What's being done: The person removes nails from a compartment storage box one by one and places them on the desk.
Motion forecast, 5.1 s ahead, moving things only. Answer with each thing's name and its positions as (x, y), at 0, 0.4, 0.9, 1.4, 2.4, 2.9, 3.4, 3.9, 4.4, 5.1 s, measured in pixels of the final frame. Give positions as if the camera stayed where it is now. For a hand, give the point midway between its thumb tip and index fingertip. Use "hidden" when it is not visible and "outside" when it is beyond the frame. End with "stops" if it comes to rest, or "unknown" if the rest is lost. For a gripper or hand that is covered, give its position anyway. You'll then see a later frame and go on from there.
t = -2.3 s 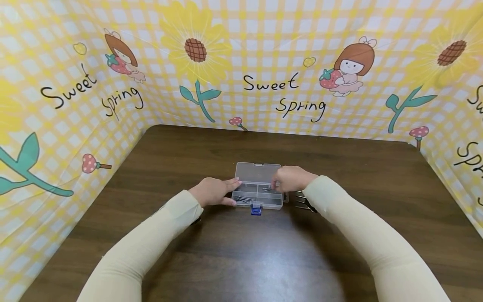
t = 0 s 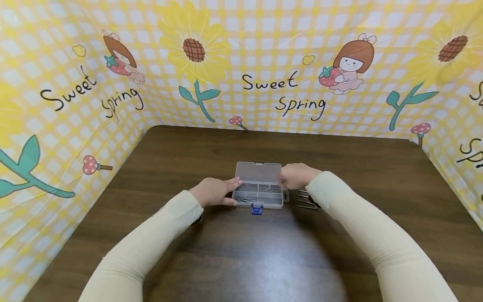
right hand: (276, 188) (299, 187) (324, 189) (327, 190) (323, 195) (321, 196) (315, 192) (298, 187) (275, 185) (265, 189)

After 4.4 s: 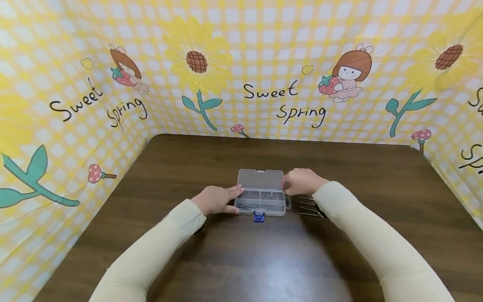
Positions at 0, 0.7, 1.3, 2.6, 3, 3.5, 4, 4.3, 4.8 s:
small thin nail: hidden hidden hidden hidden (274, 188) (291, 191) (308, 193) (324, 195) (343, 202)
right hand: (277, 191) (267, 195) (272, 193) (271, 195) (273, 192) (292, 190) (307, 192) (322, 194) (340, 201)

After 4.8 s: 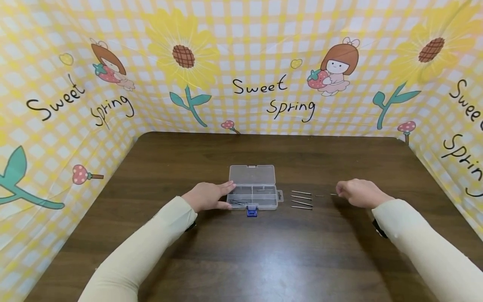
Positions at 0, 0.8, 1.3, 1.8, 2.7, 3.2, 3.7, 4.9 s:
small thin nail: (334, 195) (326, 199) (321, 199) stops
right hand: (330, 194) (323, 199) (318, 198) (316, 198) (310, 195) (295, 190) (265, 187) (253, 191)

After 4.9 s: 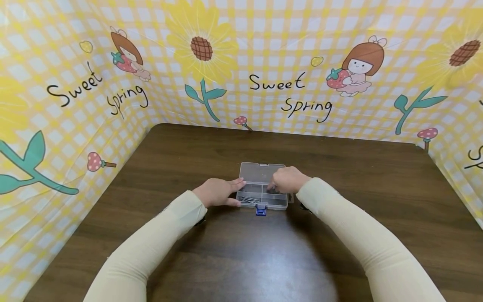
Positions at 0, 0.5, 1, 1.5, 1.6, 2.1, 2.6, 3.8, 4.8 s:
small thin nail: hidden hidden hidden hidden hidden (328, 192) (331, 205) stops
right hand: (263, 190) (262, 191) (262, 191) (277, 183) (283, 183) (317, 189) (321, 201) (298, 187) (244, 196)

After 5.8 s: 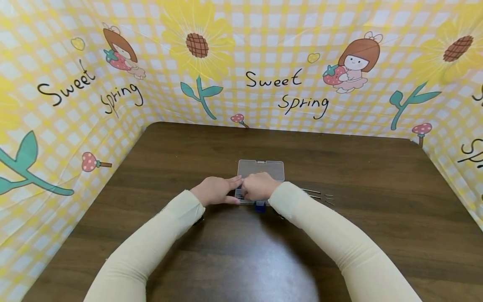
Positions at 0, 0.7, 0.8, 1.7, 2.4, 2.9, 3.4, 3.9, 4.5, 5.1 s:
medium steel nail: hidden (250, 190) (255, 188) (323, 187) (350, 190) (347, 193) stops
right hand: (239, 197) (248, 191) (254, 190) (318, 190) (345, 194) (342, 196) (342, 197) (343, 196) (338, 190) (298, 185)

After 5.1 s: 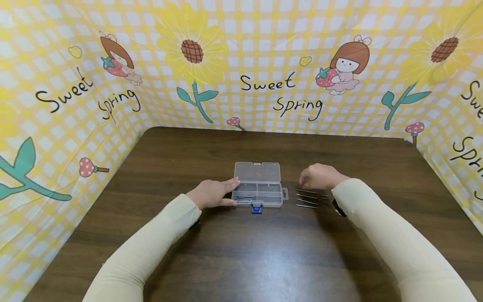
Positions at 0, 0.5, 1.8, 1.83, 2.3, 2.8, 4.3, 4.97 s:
medium steel nail: hidden hidden hidden hidden hidden (257, 190) (296, 193) (320, 196)
right hand: (294, 186) (256, 187) (236, 199) (236, 199) (236, 196) (254, 192) (291, 194) (317, 198)

